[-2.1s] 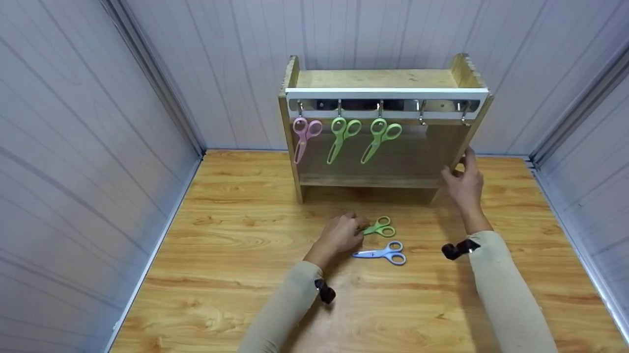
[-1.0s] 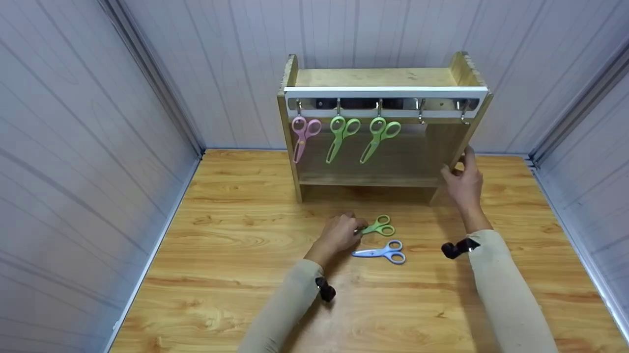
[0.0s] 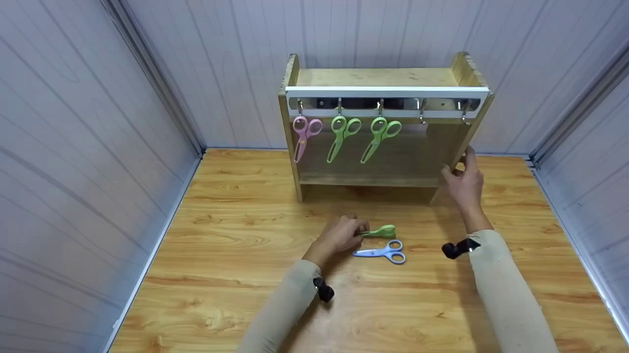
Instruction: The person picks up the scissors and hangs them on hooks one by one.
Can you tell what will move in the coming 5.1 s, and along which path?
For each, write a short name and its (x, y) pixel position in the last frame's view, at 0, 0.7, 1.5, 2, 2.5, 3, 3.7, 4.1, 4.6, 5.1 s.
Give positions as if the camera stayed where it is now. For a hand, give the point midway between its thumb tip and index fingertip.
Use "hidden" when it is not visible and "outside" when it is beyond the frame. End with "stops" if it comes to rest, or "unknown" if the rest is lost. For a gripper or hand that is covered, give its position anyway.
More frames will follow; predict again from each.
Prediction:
green scissors: (377, 232) (377, 231) (377, 230) (378, 227) (380, 224) (381, 219) (381, 213) (382, 212) (382, 206) (385, 200)
left hand: (361, 232) (362, 231) (361, 231) (363, 228) (363, 226) (362, 223) (363, 217) (365, 215) (365, 211) (369, 204)

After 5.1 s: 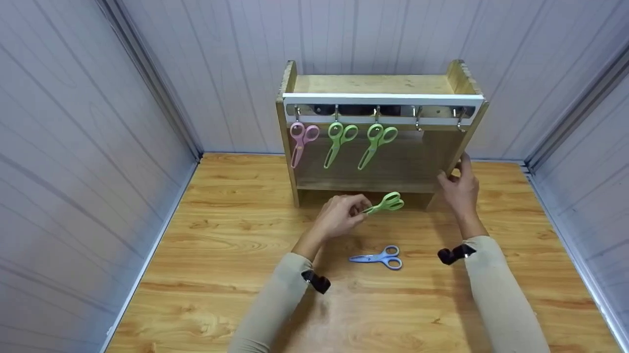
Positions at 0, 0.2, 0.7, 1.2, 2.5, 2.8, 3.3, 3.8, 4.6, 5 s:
green scissors: (382, 206) (383, 203) (386, 197) (389, 192) (404, 175) (408, 172) (413, 164) (415, 158) (418, 148) (416, 146)
left hand: (366, 210) (367, 208) (369, 202) (373, 199) (388, 182) (391, 179) (396, 173) (397, 167) (402, 160) (402, 158)

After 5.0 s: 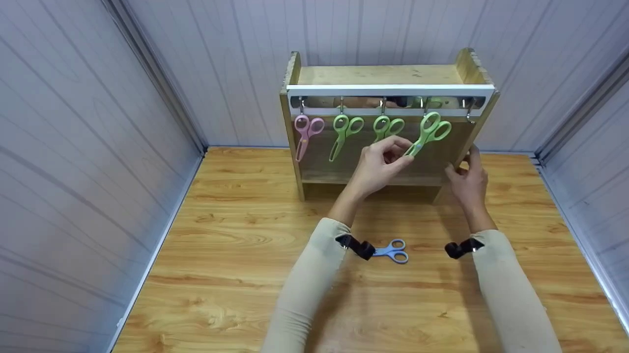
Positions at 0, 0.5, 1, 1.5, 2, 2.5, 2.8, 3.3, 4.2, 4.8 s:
left hand: (409, 151) (408, 154) (407, 154) (405, 156) (403, 158) (401, 161) (400, 161) (398, 162) (387, 174) (374, 185)

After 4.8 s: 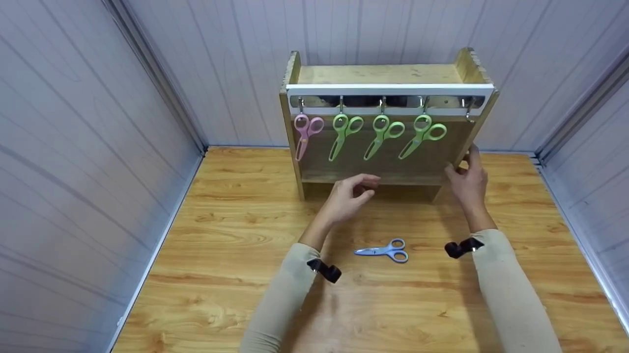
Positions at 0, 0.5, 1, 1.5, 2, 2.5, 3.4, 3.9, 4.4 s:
left hand: (373, 185) (369, 193) (365, 202) (365, 213) (368, 223) (370, 234) (371, 246) stops

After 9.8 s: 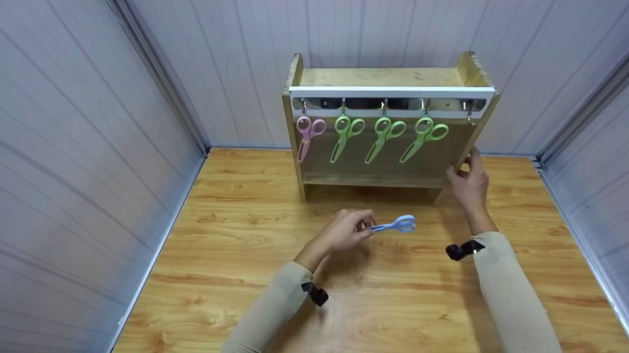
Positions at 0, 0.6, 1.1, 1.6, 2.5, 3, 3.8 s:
blue scissors: (393, 226) (399, 218) (405, 211) (413, 203) (422, 193) (429, 187) (440, 174)
left hand: (373, 227) (378, 220) (383, 214) (391, 208) (400, 198) (405, 192) (416, 181)

